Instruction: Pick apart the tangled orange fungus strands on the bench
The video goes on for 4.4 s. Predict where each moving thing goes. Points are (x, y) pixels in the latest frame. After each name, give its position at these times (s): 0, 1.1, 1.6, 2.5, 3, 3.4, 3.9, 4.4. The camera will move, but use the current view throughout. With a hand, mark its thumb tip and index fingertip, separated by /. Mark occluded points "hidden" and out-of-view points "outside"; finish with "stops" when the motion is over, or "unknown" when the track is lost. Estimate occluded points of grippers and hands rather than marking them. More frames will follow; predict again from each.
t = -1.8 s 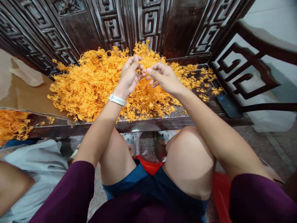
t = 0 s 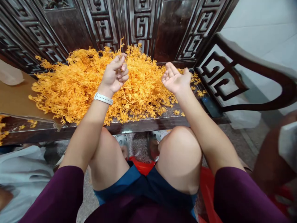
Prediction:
branching orange fungus strand: (121, 55) (135, 52) (141, 51) (132, 42) (123, 52) (124, 54) (116, 54) (140, 56)
right hand: (187, 54)/(169, 63) (142, 60)/(147, 69) (154, 52)/(156, 64) (153, 57)/(160, 54) (136, 72)/(140, 71) (138, 67)/(146, 74) (140, 71)/(147, 70) (163, 45)/(161, 55)

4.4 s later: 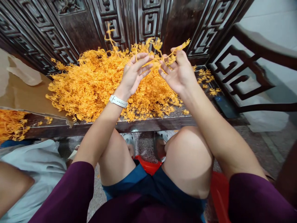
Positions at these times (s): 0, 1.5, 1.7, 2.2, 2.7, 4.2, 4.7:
branching orange fungus strand: (148, 55) (155, 77) (155, 78) (150, 72) (145, 81) (156, 78) (154, 77)
left hand: (149, 56)/(147, 57) (142, 52)/(152, 63) (145, 48)/(155, 64) (143, 40)/(154, 67) (125, 47)/(137, 70) (159, 67)/(157, 74) (158, 68)/(151, 75)
right hand: (173, 42)/(171, 53) (156, 56)/(157, 60) (153, 56)/(158, 63) (154, 56)/(161, 66) (158, 51)/(164, 62) (156, 60)/(162, 69) (154, 58)/(159, 69)

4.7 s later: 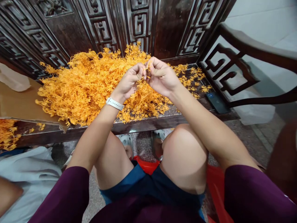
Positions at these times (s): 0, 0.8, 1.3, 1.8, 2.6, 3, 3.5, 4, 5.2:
branching orange fungus strand: (145, 77) (142, 78) (130, 83) (141, 74) (146, 73) (145, 72) (139, 78) (140, 80) (147, 73)
left hand: (148, 68)/(143, 75) (142, 74)/(133, 80) (133, 55)/(132, 73) (137, 54)/(144, 61) (148, 59)/(143, 65) (147, 60)/(142, 71) (138, 53)/(138, 65) (140, 57)/(139, 66) (146, 66)/(136, 69)
right hand: (143, 58)/(150, 69) (145, 62)/(152, 67) (153, 60)/(152, 61) (160, 42)/(154, 56) (145, 52)/(150, 56) (143, 57)/(152, 63) (148, 55)/(157, 58) (176, 51)/(165, 60) (148, 61)/(151, 62)

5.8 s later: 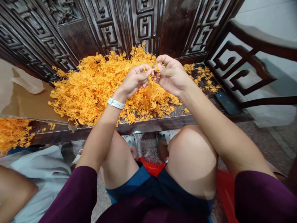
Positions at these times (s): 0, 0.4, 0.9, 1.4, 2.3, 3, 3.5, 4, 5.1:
branching orange fungus strand: (151, 76) (149, 81) (148, 80) (146, 83) (145, 77) (145, 75) (150, 70) (150, 75) (135, 75)
left hand: (153, 68)/(150, 73) (151, 71)/(145, 78) (151, 73)/(144, 80) (141, 61)/(140, 72) (144, 61)/(148, 65) (145, 57)/(151, 65) (147, 61)/(144, 63) (149, 64)/(145, 73) (128, 49)/(136, 68)
right hand: (153, 60)/(157, 62) (150, 66)/(160, 67) (153, 72)/(165, 73) (160, 66)/(165, 63) (188, 52)/(177, 58) (141, 81)/(147, 68) (150, 67)/(152, 69) (150, 65)/(155, 69) (202, 40)/(182, 52)

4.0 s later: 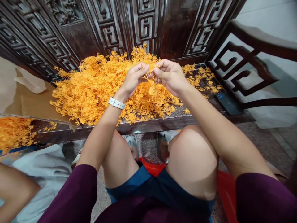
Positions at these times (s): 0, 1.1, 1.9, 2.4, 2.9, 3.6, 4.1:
branching orange fungus strand: (150, 76) (136, 76) (143, 74) (144, 75) (145, 76) (139, 75) (144, 77)
left hand: (150, 64)/(146, 73) (129, 49)/(137, 68) (136, 50)/(140, 64) (129, 48)/(139, 61) (131, 52)/(139, 62) (124, 51)/(137, 58) (141, 54)/(145, 68)
right hand: (151, 65)/(156, 69) (203, 41)/(183, 52) (153, 56)/(155, 72) (148, 66)/(154, 75) (157, 74)/(159, 81) (190, 47)/(180, 59) (141, 95)/(145, 85)

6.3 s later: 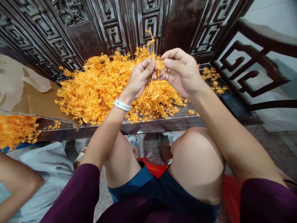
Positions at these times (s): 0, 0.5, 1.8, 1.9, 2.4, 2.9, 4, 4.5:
branching orange fungus strand: (153, 65) (155, 63) (158, 66) (161, 65) (144, 67) (132, 67) (146, 76) (162, 69)
left hand: (151, 56)/(156, 65) (156, 54)/(156, 68) (162, 64)/(153, 78) (164, 65)/(156, 79) (141, 48)/(145, 72) (131, 47)/(136, 60) (130, 47)/(147, 59) (159, 68)/(159, 72)
right hand: (163, 58)/(169, 57) (156, 68)/(167, 53) (155, 63)/(166, 69) (158, 58)/(168, 67) (171, 36)/(173, 51) (206, 32)/(189, 45) (153, 70)/(160, 69) (163, 59)/(171, 59)

